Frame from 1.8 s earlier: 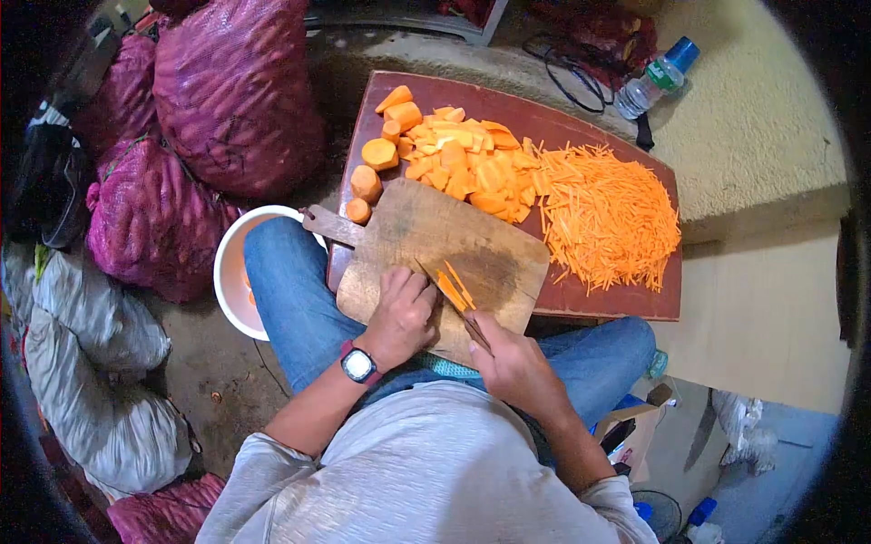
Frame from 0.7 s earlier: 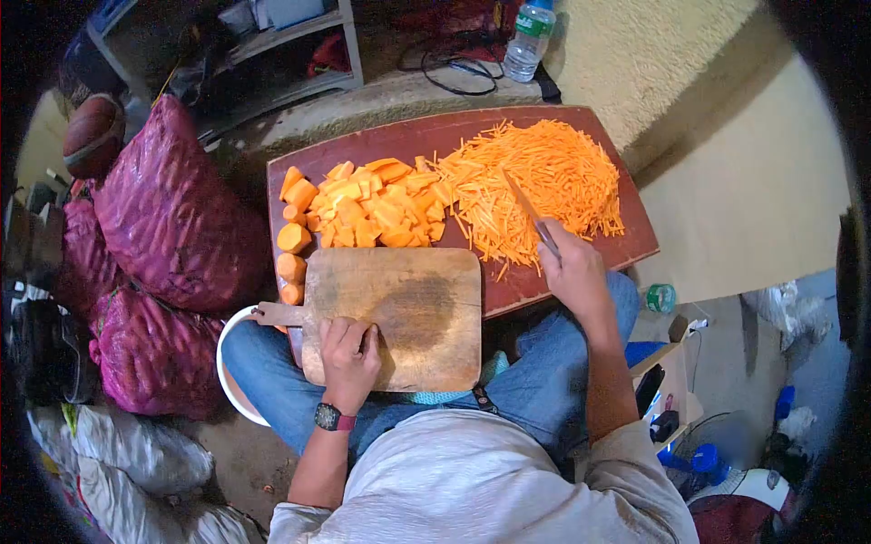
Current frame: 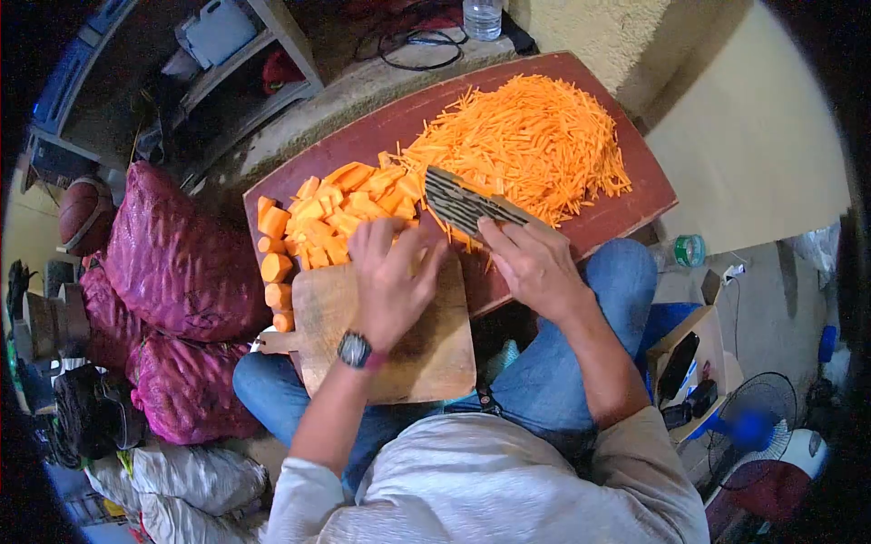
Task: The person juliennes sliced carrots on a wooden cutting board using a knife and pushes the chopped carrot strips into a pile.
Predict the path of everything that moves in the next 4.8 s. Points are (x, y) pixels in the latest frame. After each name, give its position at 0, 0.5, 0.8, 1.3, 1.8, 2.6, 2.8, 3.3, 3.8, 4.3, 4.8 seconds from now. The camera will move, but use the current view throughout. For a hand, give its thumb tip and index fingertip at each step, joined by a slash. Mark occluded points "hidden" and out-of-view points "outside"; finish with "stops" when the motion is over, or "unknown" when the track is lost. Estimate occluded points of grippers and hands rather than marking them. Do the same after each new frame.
kitchen knife with wooden handle: (479, 212) (491, 213) (468, 215) (473, 208) (478, 207) (445, 292) (440, 306) (439, 325) (432, 316) (424, 312) (410, 311)
small carrot slice: hidden hidden (391, 168) (401, 171) (406, 181) (390, 304) (406, 301) stops
left hand: (437, 249)/(423, 232) (449, 162)/(443, 133) (395, 176)/(387, 151) (409, 194)/(410, 173) (415, 184)/(410, 173) (399, 318)/(378, 290) (415, 322)/(398, 297) (418, 336)/(410, 303) (420, 336)/(411, 300) (412, 329)/(411, 302) (407, 330)/(408, 302)
right hand: (500, 253)/(489, 223) (507, 257)/(494, 222) (498, 259)/(492, 223) (495, 248)/(493, 216) (495, 244)/(494, 213) (479, 325)/(474, 293) (470, 343)/(465, 309) (473, 363)/(461, 327) (467, 358)/(454, 323) (455, 349)/(446, 318) (441, 347)/(433, 318)

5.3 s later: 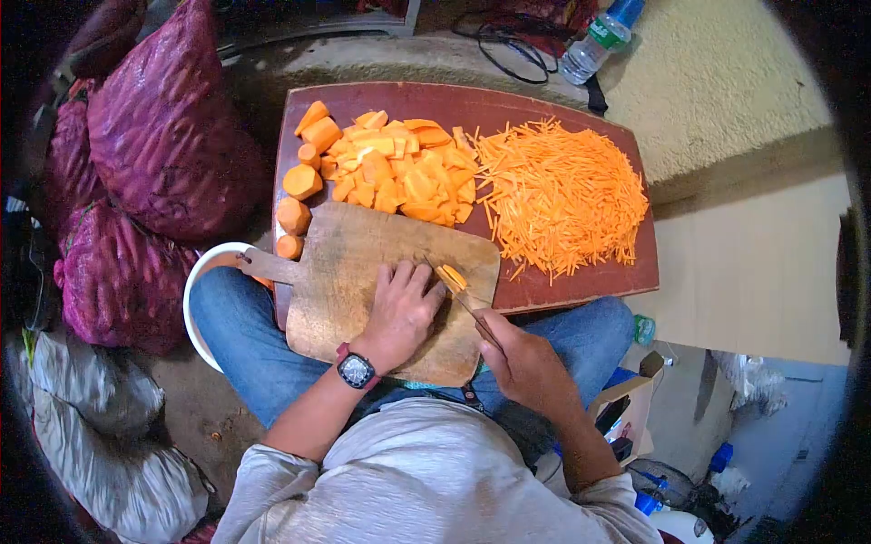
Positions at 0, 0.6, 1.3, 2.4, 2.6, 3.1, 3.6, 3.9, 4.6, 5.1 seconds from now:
kitchen knife with wooden handle: (467, 302) (446, 286) (443, 286) (443, 297) (441, 294) (443, 302) (457, 308) (532, 253) (559, 221) (553, 224)
small carrot slice: (450, 279) (451, 280) (451, 279) (451, 281) (450, 280) (448, 282) (452, 282) (510, 241) hidden hidden
left hand: (430, 305)/(440, 280) (425, 302)/(437, 278) (421, 304)/(434, 281) (416, 311)/(425, 286) (417, 311)/(424, 288) (416, 308)/(420, 290) (416, 301)/(418, 290) (396, 284)/(399, 274) (459, 258)/(461, 242) (491, 155)/(493, 137)
right hand: (483, 347)/(480, 317) (467, 337)/(468, 298) (465, 335)/(462, 298) (466, 343)/(465, 309) (463, 343)/(462, 309) (462, 343)/(459, 309) (478, 354)/(474, 326) (539, 300)/(535, 281) (550, 264)/(565, 232) (551, 268)/(560, 238)

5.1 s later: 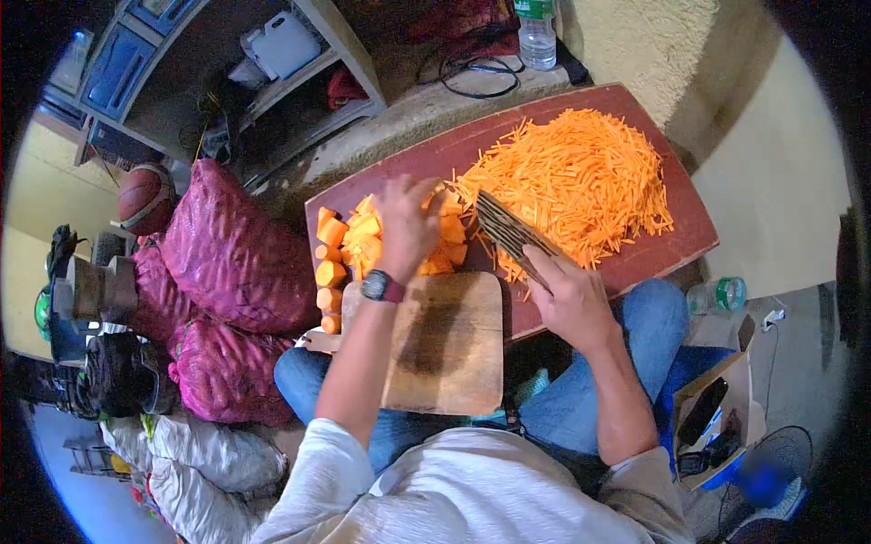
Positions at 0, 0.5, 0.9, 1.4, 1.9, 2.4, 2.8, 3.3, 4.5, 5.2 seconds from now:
kitchen knife with wooden handle: (517, 237) (505, 241) (503, 241) (494, 249) (487, 257) (479, 266) (480, 267) (449, 341) (462, 315) (457, 349)
broad carrot slice: hidden (411, 195) (404, 207) (397, 245) (386, 242) (382, 246) (401, 283) (409, 340) (402, 360) (406, 355)
left hand: (445, 198)/(439, 181) (424, 202)/(410, 181) (420, 219)/(408, 182) (406, 263)/(400, 226) (388, 251)/(382, 234) (374, 246)/(368, 232) (384, 299)/(387, 285) (424, 360)/(408, 335) (435, 297)/(431, 278) (419, 371)/(410, 353)
right hand: (535, 280)/(531, 247) (521, 281)/(521, 249) (519, 280)/(518, 252) (513, 292)/(512, 256) (509, 298)/(506, 264) (499, 305)/(497, 275) (503, 304)/(499, 269) (470, 375)/(464, 339) (482, 359)/(452, 331) (479, 385)/(473, 356)

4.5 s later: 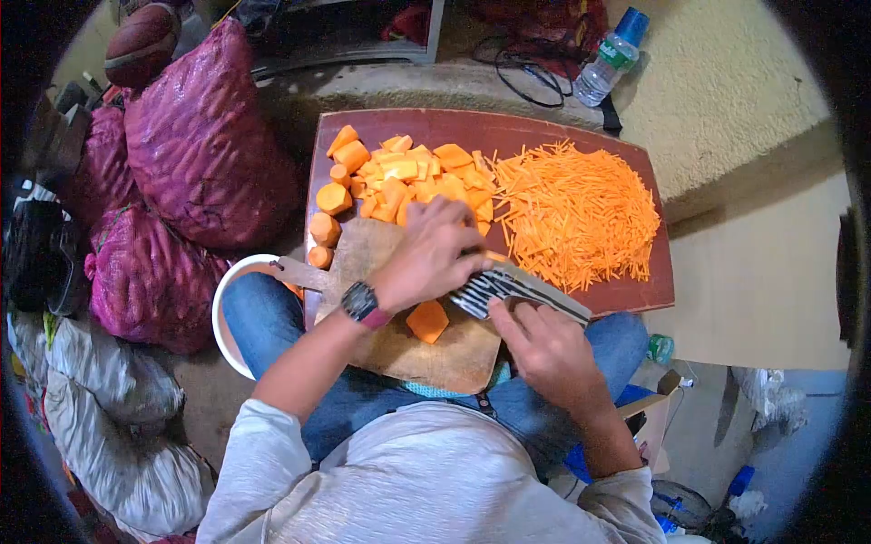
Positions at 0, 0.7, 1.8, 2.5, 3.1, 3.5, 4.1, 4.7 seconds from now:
kitchen knife with wooden handle: (512, 291) (478, 323) (433, 321) (425, 318) (427, 324) (419, 319) (436, 340) (419, 324)
left hand: (479, 265)/(479, 245) (427, 336)/(424, 315) (421, 346)/(426, 322) (424, 348)/(428, 325) (420, 350)/(425, 331) stops
right hand: (517, 338)/(500, 304) (495, 363)/(491, 333) (452, 370)/(453, 339) (447, 367)/(445, 335) (444, 367)/(444, 341) (442, 365)/(438, 336) (451, 387)/(450, 354) (443, 371)/(438, 339)

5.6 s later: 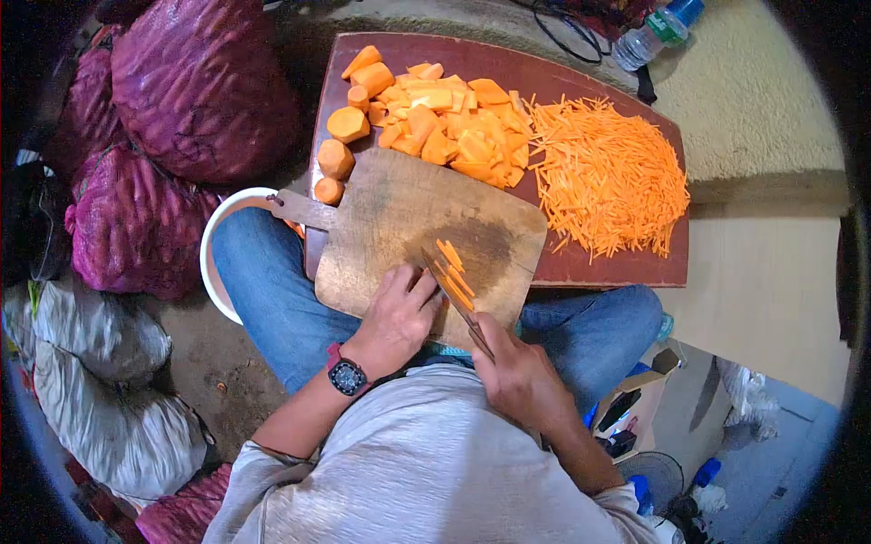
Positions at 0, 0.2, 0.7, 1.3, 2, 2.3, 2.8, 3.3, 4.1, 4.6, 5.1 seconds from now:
kitchen knife with wooden handle: (456, 301) (436, 276) (453, 297) (436, 284) (445, 295) (459, 313) (445, 296) (437, 288) (428, 278) (446, 303) (437, 295)
right hand: (469, 354)/(465, 323) (461, 334)/(462, 297) (472, 358)/(472, 315) (460, 343)/(462, 300) (465, 350)/(467, 311) (477, 369)/(478, 328) (464, 353)/(466, 313) (461, 345)/(462, 304) (453, 339)/(455, 300) (468, 357)/(469, 312) (457, 349)/(458, 307)

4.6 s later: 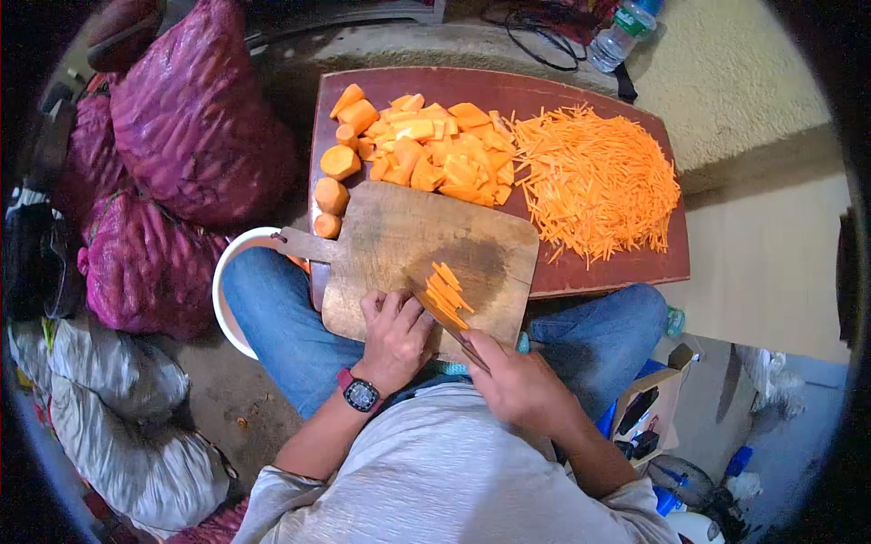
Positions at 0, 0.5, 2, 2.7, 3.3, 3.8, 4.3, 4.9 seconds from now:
kitchen knife with wooden handle: (445, 321) (436, 314) (436, 313) (439, 313) (438, 308) (431, 296) (437, 322) (641, 220)
broad carrot slice: (445, 295) (444, 293) (441, 292) (440, 293) (438, 292) (437, 288) (440, 294) (623, 206)
left hand: (429, 332)/(433, 310) (426, 334)/(429, 310) (426, 324)/(431, 306) (425, 325)/(430, 306) (425, 330)/(430, 306) (429, 329)/(431, 309) (390, 301)/(388, 308) (418, 300)/(412, 302)
right hand: (470, 371)/(467, 328) (460, 364)/(457, 324) (456, 360)/(455, 325) (462, 360)/(456, 327) (461, 355)/(458, 324) (455, 343)/(449, 313) (459, 363)/(454, 339) (635, 233)/(642, 213)

